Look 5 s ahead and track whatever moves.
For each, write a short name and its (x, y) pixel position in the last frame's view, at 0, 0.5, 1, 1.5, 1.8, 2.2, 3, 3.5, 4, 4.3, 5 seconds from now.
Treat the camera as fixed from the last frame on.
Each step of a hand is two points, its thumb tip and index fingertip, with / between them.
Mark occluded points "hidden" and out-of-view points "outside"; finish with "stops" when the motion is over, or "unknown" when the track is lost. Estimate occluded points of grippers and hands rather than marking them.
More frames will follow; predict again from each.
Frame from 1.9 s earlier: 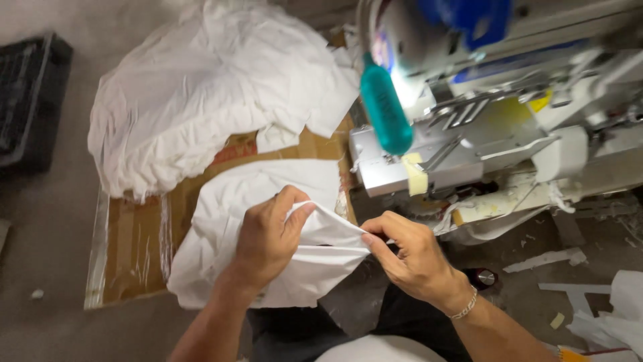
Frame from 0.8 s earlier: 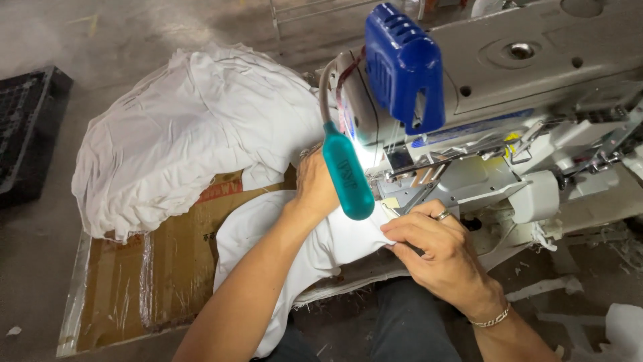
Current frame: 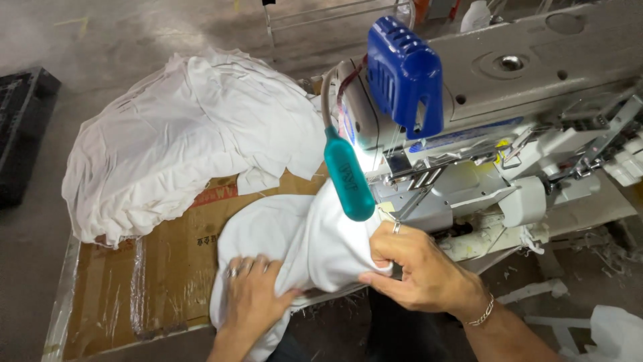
white T-shirt: (296, 249) (266, 246) (280, 244) (267, 254) (269, 258) (270, 266) (269, 259) (266, 261) (267, 258) (266, 262) (268, 255)
left hand: (299, 289)/(278, 251) (198, 202)/(216, 200) (257, 248)/(281, 223) (323, 206)/(328, 217) (331, 205)/(338, 213) (335, 240)/(307, 236) (327, 201)/(313, 206) (324, 197)/(310, 205) (322, 195)/(305, 204) (335, 218)/(313, 226) (333, 248)/(322, 238)
right hand: (359, 269)/(390, 265) (356, 269)/(360, 248) (366, 263)/(368, 243) (368, 251)/(373, 235) (373, 226)/(381, 238) (388, 217)/(371, 208) (373, 210)/(365, 193) (371, 207)/(358, 191) (371, 214)/(363, 197) (363, 227)/(355, 226) (361, 279)/(367, 283)

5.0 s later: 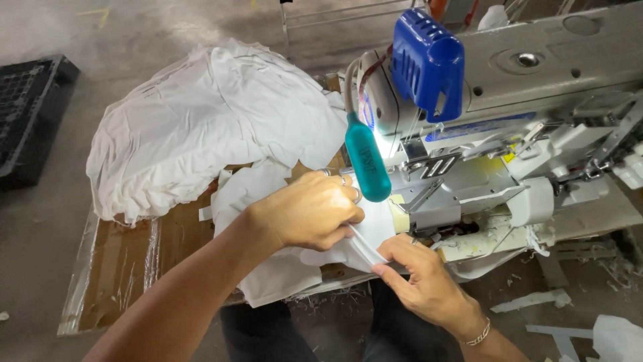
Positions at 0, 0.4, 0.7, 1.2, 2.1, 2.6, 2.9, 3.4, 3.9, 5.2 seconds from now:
white T-shirt: (286, 236) (288, 236) (290, 233) (286, 229) (290, 215) (283, 211) (283, 204) (280, 206) (277, 214) (267, 236)
left hand: (349, 234)/(338, 224) (351, 235)/(339, 224) (346, 213)/(337, 212) (352, 241)/(344, 237) (356, 232)/(366, 218) (343, 217)/(356, 201) (339, 228)/(347, 222) (350, 220)/(362, 195) (348, 206)/(358, 190) (269, 271)/(251, 247)
right hand: (376, 264)/(381, 269) (372, 263)/(373, 263) (373, 262)/(373, 261) (373, 261)/(374, 260) (390, 236)/(388, 231) (379, 218)/(379, 214) (382, 218)/(379, 215) (383, 211)/(384, 210) (381, 215)/(388, 203) (351, 283)/(349, 283)

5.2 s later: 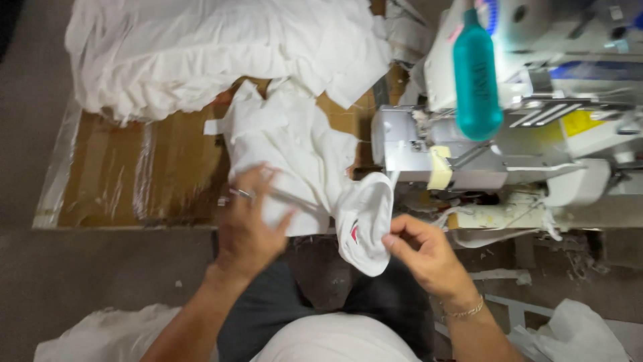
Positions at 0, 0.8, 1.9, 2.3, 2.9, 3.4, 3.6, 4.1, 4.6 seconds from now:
white T-shirt: (296, 171) (290, 183) (303, 261) (223, 197) (215, 180) (209, 175) (205, 172) (201, 175) (194, 171)
left hand: (294, 210)/(279, 180) (252, 225)/(243, 212) (170, 282)/(184, 265) (100, 33)/outside (323, 220)/(314, 213) (250, 213)/(269, 209) (269, 215)/(263, 218) (267, 216)/(253, 226) (266, 218)/(271, 214)
right hand: (382, 237)/(378, 237) (320, 253)/(312, 253) (463, 249)/(463, 225) (391, 234)/(402, 219) (324, 213)/(345, 176) (325, 219)/(316, 211) (316, 214)/(317, 215) (308, 213)/(320, 217) (312, 213)/(307, 209)

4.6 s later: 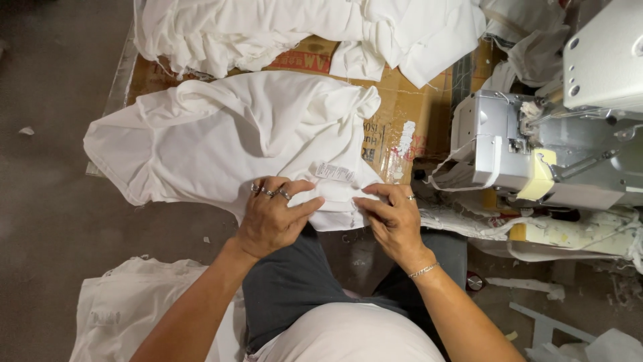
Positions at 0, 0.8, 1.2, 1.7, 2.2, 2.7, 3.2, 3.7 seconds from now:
white T-shirt: (241, 146) (296, 191) (424, 197) (413, 185) (393, 182) (379, 165) (438, 201) (415, 198)
left hand: (313, 207)/(319, 204) (426, 155)/(408, 152) (540, 119)/(514, 116) (506, 92)/(501, 90) (510, 81)/(507, 75) (379, 215)/(391, 211) (404, 254)/(390, 253) (402, 205)/(418, 202)
right hand: (362, 206)/(357, 202) (460, 231)/(463, 218) (571, 228)/(560, 217) (563, 205)/(572, 178) (536, 197)/(536, 182) (427, 228)/(439, 210) (431, 273)/(443, 224) (421, 256)/(434, 261)

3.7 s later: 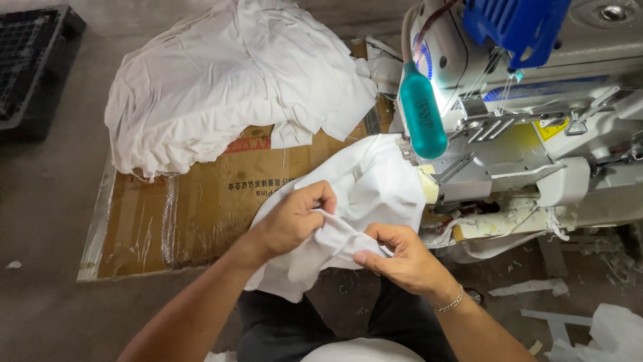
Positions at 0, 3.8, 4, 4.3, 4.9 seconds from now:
white T-shirt: (337, 213) (252, 145) (247, 138) (269, 138) (263, 149)
right hand: (355, 256)/(366, 258) (433, 166)/(429, 150) (415, 169)/(416, 154) (413, 177)/(414, 174) (402, 189)/(406, 172)

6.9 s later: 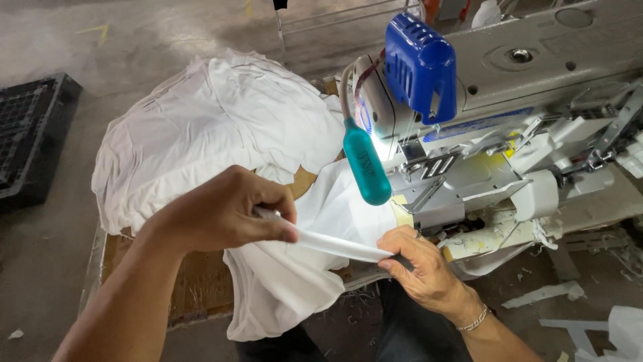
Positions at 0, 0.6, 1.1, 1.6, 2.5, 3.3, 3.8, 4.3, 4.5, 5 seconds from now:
white T-shirt: (296, 256) (302, 246) (302, 249) (308, 249) (301, 249) (225, 240) (245, 253) (282, 249) (290, 253) (300, 255)
left hand: (293, 240)/(285, 238) (272, 198)/(283, 196) (285, 190)/(280, 195) (294, 195)/(298, 194) (257, 263)/(265, 252) outside (37, 199)/(53, 200) (190, 214)/(195, 213) (242, 221)/(235, 224) (326, 244)/(318, 247)
right hand: (380, 262)/(378, 256) (379, 259)/(378, 257) (375, 257)/(377, 256) (380, 259)/(383, 256) (365, 249)/(365, 246) (372, 223)/(362, 202) (378, 252)/(376, 250) (381, 257)/(376, 252) (382, 259)/(379, 252) (385, 257)/(382, 250)

